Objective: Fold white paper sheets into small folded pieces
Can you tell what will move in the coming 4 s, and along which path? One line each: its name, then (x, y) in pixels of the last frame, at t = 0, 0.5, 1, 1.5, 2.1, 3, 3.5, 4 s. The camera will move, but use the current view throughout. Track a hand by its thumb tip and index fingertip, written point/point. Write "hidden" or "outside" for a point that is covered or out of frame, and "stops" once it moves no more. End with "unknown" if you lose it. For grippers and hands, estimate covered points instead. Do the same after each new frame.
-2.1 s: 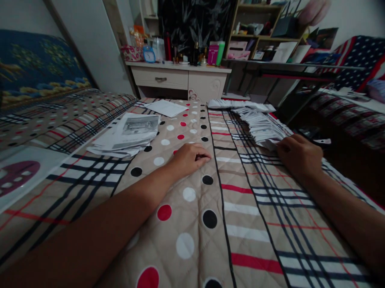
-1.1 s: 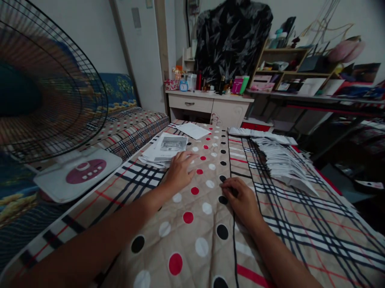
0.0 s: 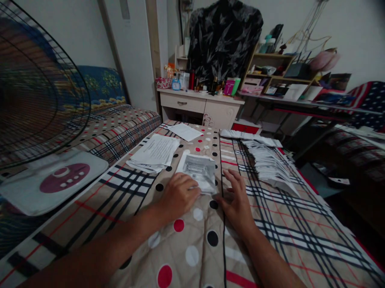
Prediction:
white paper sheet with printed picture: (197, 173) (215, 203) (220, 188) (215, 185) (215, 184) (214, 175) (211, 193) (203, 203)
left hand: (198, 192)/(199, 193) (196, 217)/(209, 213) (199, 191)/(198, 183) (198, 188)/(197, 176) (209, 208)/(212, 190) (207, 177)/(206, 174) (211, 181)/(209, 179) (213, 193)/(212, 186)
right hand: (221, 196)/(223, 173) (238, 218)/(234, 218) (236, 195)/(241, 205) (230, 188)/(234, 189) (215, 201)/(212, 184) (233, 187)/(233, 175) (224, 192)/(222, 196) (223, 197)/(229, 194)

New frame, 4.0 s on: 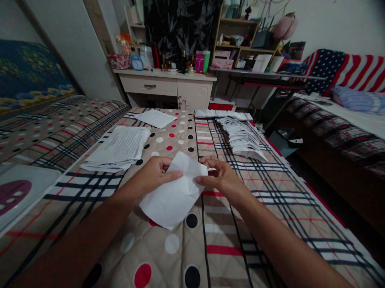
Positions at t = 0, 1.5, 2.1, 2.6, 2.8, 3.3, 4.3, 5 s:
white paper sheet with printed picture: (174, 192) (174, 202) (191, 193) (195, 186) (196, 188) (187, 171) (188, 168) (186, 170)
left hand: (186, 178)/(186, 171) (184, 179)/(187, 174) (189, 179)/(182, 156) (184, 178)/(189, 174) (185, 180)/(190, 176) (177, 170)/(180, 164) (190, 191)/(190, 176) (161, 175)/(167, 181)
right hand: (195, 180)/(203, 175) (198, 173)/(200, 175) (205, 166)/(213, 167) (211, 164)/(214, 165) (213, 168)/(211, 168) (198, 183)/(197, 175) (202, 180)/(195, 180) (210, 173)/(202, 169)

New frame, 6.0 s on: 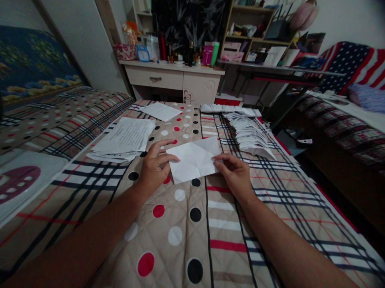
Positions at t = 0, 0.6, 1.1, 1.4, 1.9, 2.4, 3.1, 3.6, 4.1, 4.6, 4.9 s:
white paper sheet with printed picture: (194, 160) (193, 161) (191, 166) (189, 172) (197, 163) (195, 163) (195, 160) (196, 160) (195, 160) (194, 161) (198, 162)
left hand: (166, 160)/(179, 162) (167, 160)/(179, 159) (179, 162)/(177, 148) (178, 161)/(176, 143) (171, 149)/(170, 141) (189, 180)/(190, 180) (190, 175)/(184, 180) (188, 175)/(195, 176) (189, 178)/(194, 176) (185, 170)/(188, 166) (194, 181)/(196, 174)
right hand: (215, 163)/(214, 159) (214, 163)/(213, 162) (210, 164)/(212, 154) (215, 163)/(211, 154) (214, 167)/(205, 158) (206, 180)/(197, 177) (202, 171)/(205, 175) (200, 175)/(196, 175) (200, 171)/(204, 172) (211, 163)/(210, 153) (213, 159)/(211, 158)

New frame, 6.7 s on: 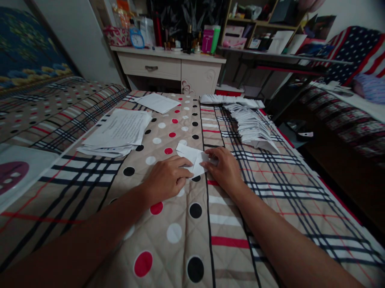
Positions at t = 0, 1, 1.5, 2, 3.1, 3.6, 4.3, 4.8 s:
left hand: (184, 175)/(193, 178) (192, 178)/(191, 181) (192, 173)/(192, 173) (194, 166)/(195, 146) (190, 162)/(192, 159) (187, 162)/(182, 136) (173, 159)/(185, 162) (182, 162)/(182, 164)
right hand: (205, 161)/(206, 154) (228, 155)/(224, 154) (209, 158)/(211, 152) (204, 163)/(206, 152) (206, 162)/(210, 149) (206, 167)/(210, 165) (213, 167)/(207, 165) (207, 165)/(206, 169)

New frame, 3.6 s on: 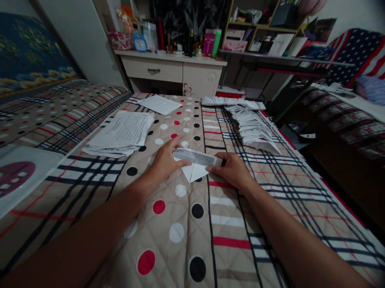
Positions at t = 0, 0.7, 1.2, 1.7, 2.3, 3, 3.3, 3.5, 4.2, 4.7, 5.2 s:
white paper sheet with printed picture: (196, 163) (197, 162) (194, 160) (194, 160) (194, 160) (197, 157) (193, 162) (191, 166) (191, 178) (189, 168) (186, 160)
left hand: (189, 163)/(183, 137) (175, 159)/(186, 163) (184, 162)/(184, 164) (180, 159)/(175, 160) (175, 166)/(182, 160) (182, 155)/(184, 153) (181, 148)/(181, 151) (185, 158)/(183, 157) (193, 164)/(189, 168) (179, 152)/(176, 157) (172, 139)/(169, 146)
right hand: (208, 167)/(212, 166) (214, 167)/(209, 166) (209, 166)/(208, 169) (209, 165)/(212, 167) (214, 173)/(209, 165) (217, 157)/(212, 159) (218, 157)/(214, 161) (215, 160)/(212, 163) (200, 168)/(199, 171) (207, 161)/(206, 166) (205, 158)/(207, 167)

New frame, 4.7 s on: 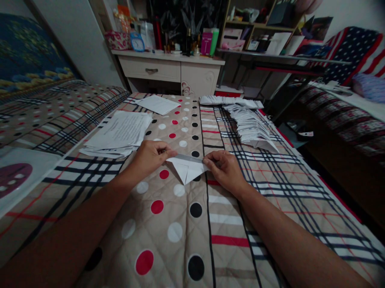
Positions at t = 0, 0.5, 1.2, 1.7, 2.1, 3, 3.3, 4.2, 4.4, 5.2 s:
white paper sheet with printed picture: (188, 167) (184, 159) (188, 165) (189, 168) (189, 169) (201, 163) (198, 159) (197, 169) (197, 170) (197, 176)
left hand: (177, 152)/(174, 157) (170, 139)/(167, 146) (186, 152)/(181, 158) (188, 155)/(182, 160) (187, 156)/(182, 161) (187, 168)/(199, 164) (194, 168)/(191, 171) (195, 171)/(194, 158) (192, 163)/(194, 157) (195, 164)/(198, 165)
right hand: (205, 160)/(204, 165) (203, 157)/(206, 166) (197, 162)/(200, 172) (195, 165)/(198, 172) (195, 166)/(198, 171) (206, 159)/(205, 157) (207, 160)/(208, 158) (200, 160)/(205, 169) (198, 160)/(205, 170) (198, 160)/(207, 171)

